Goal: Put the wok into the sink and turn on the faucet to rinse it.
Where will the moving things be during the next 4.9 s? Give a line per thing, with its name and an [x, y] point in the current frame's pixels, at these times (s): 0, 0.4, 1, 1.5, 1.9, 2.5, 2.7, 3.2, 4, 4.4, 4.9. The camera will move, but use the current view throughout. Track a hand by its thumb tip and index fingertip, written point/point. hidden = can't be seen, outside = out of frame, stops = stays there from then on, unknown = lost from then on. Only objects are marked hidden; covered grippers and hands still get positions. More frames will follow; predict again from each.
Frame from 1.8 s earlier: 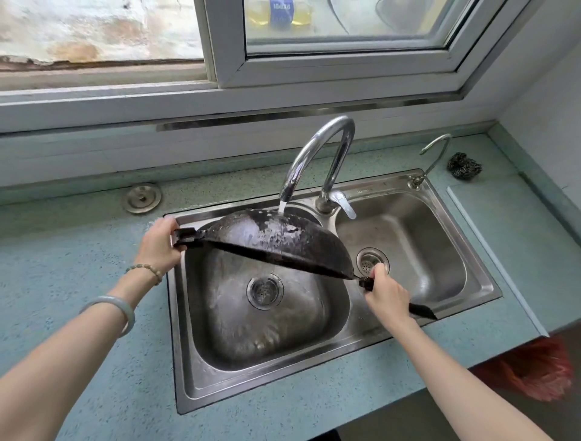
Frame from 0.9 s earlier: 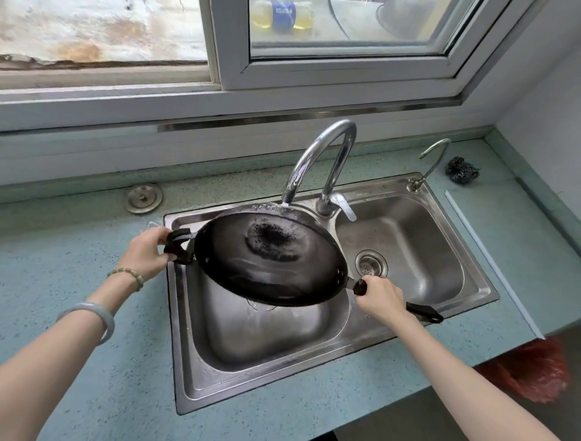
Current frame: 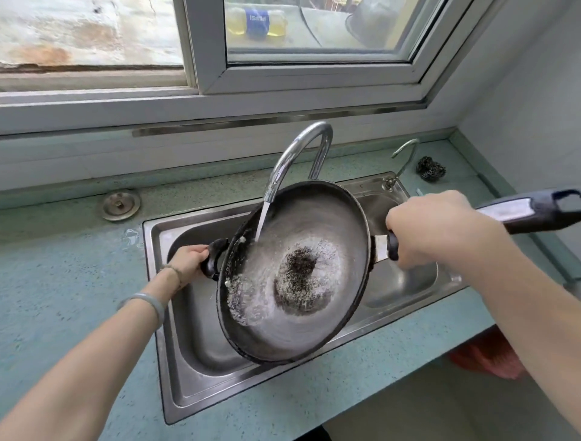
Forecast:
black wok: [294, 273] [312, 264] [331, 265] [313, 269] [292, 265] [243, 271] [240, 268] [253, 272] [257, 251] [259, 282] [257, 271]
left hand: [205, 256]/[215, 255] [246, 237]/[248, 252] [263, 237]/[263, 252] [248, 229]/[242, 243] [211, 220]/[207, 233] [166, 210]/[153, 217] [166, 200]/[146, 209] [167, 240]/[160, 241] [162, 261]/[153, 247] [161, 288]/[169, 277] [158, 242]/[166, 253]
right hand: [402, 248]/[402, 241] [407, 218]/[414, 222] [438, 212]/[445, 216] [444, 230]/[447, 227] [398, 276]/[399, 258] [332, 290]/[332, 273] [329, 284]/[328, 271] [346, 271]/[346, 264] [343, 293]/[354, 295] [347, 280]/[361, 284] [355, 273]/[357, 270]

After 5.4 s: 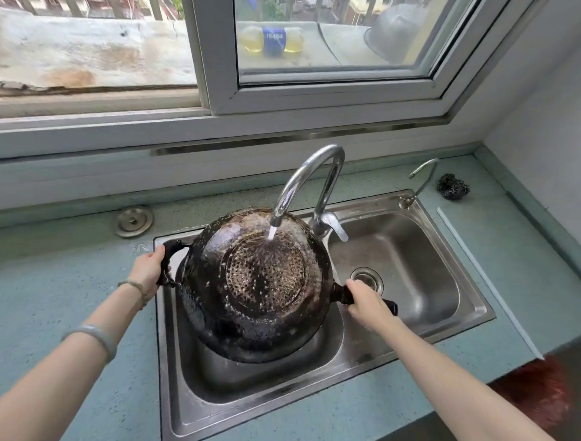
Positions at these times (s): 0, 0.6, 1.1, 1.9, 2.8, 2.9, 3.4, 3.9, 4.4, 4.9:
black wok: [256, 285] [253, 287] [278, 284] [259, 285] [258, 301] [259, 301] [264, 271] [265, 259] [272, 259] [280, 263]
left hand: [160, 245]/[168, 260] [158, 251]/[166, 267] [184, 258]/[194, 265] [162, 248]/[171, 264] [170, 258]/[172, 287] [170, 261]/[171, 288] [158, 280]/[170, 290] [167, 256]/[177, 268] [176, 252]/[183, 262] [183, 244]/[186, 256]
right hand: [348, 302]/[348, 295] [344, 299]/[345, 289] [370, 306]/[374, 288] [354, 329]/[356, 308] [357, 315]/[346, 302] [355, 311]/[348, 297] [342, 301]/[349, 301] [341, 291]/[349, 293] [343, 299]/[354, 302] [345, 306]/[352, 305]

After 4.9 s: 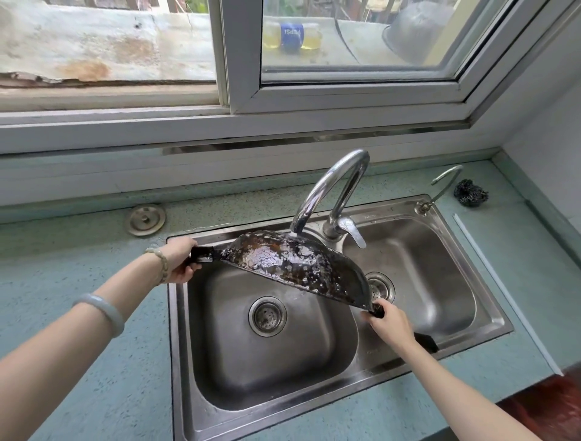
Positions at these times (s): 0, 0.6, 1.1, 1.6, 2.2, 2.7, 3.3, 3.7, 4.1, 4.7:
black wok: [295, 268] [282, 298] [298, 288] [282, 296] [283, 302] [303, 325] [277, 284] [267, 303] [266, 306] [263, 310]
left hand: [198, 245]/[200, 258] [182, 264]/[195, 269] [206, 263]/[224, 282] [227, 296]/[242, 305] [216, 298]/[228, 305] [219, 295]/[230, 311] [181, 276]/[182, 288] [173, 273]/[169, 266] [186, 256]/[178, 250] [192, 259]/[184, 248]
right hand: [360, 313]/[367, 312] [375, 304]/[379, 303] [407, 266]/[399, 260] [372, 242]/[359, 237] [374, 249]/[364, 252] [405, 318]/[402, 307] [373, 325]/[375, 321] [361, 345]/[366, 338] [361, 344]/[363, 329] [341, 351]/[345, 336]

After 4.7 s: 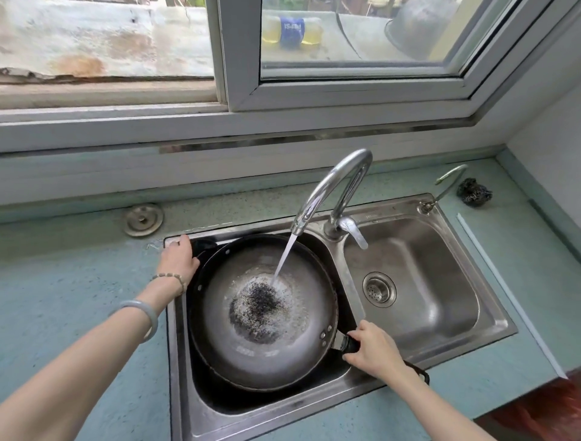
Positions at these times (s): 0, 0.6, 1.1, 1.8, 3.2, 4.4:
black wok: [263, 312] [263, 313] [262, 313] [262, 312] [276, 289] [268, 296]
left hand: [190, 260]/[182, 249] [191, 263]/[184, 249] [191, 266]/[183, 248] [191, 264]/[182, 243] [178, 246]/[177, 263] [185, 233]/[177, 240]
right hand: [342, 354]/[346, 338] [371, 242]/[367, 249] [364, 246]/[357, 251] [343, 345]/[357, 338] [389, 331]/[385, 314] [371, 341]/[368, 327]

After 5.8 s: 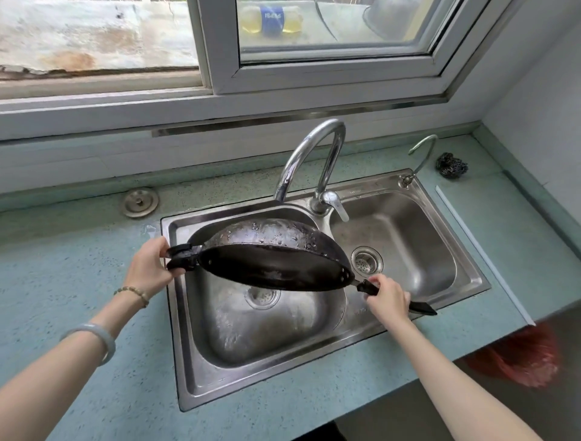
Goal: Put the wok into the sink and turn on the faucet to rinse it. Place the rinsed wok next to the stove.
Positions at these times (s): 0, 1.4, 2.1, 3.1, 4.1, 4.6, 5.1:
black wok: [275, 256] [290, 219] [276, 246] [281, 269] [284, 262] [294, 268] [334, 316]
left hand: [181, 275]/[165, 260] [139, 253]/[111, 220] [147, 296]/[135, 270] [159, 305]/[151, 290] [163, 297]/[152, 293] [157, 296]/[168, 260] [221, 266]/[216, 255]
right hand: [367, 296]/[367, 285] [440, 268]/[452, 286] [416, 277]/[419, 281] [406, 282]/[408, 287] [411, 270]/[412, 275] [407, 295]/[414, 299] [473, 353]/[476, 352]

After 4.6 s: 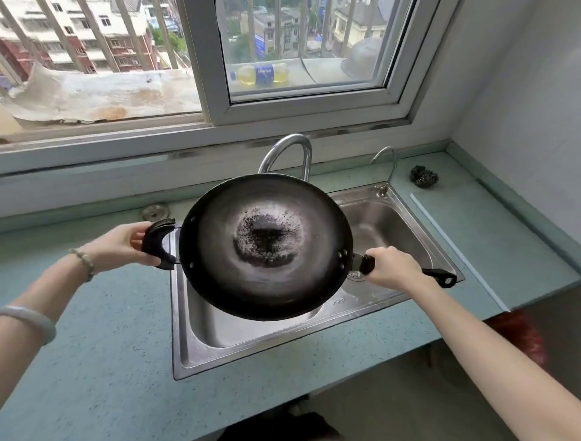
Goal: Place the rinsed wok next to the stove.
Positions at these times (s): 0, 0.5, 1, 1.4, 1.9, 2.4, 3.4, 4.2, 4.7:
black wok: [266, 246] [295, 279] [336, 321] [382, 408] outside hidden hidden hidden hidden
left hand: [158, 266]/[167, 239] [203, 233]/[205, 236] [268, 236]/[269, 241] [340, 266]/[332, 274] outside unknown
right hand: [366, 271]/[372, 274] [420, 314]/[421, 310] [468, 415]/[465, 406] outside unknown

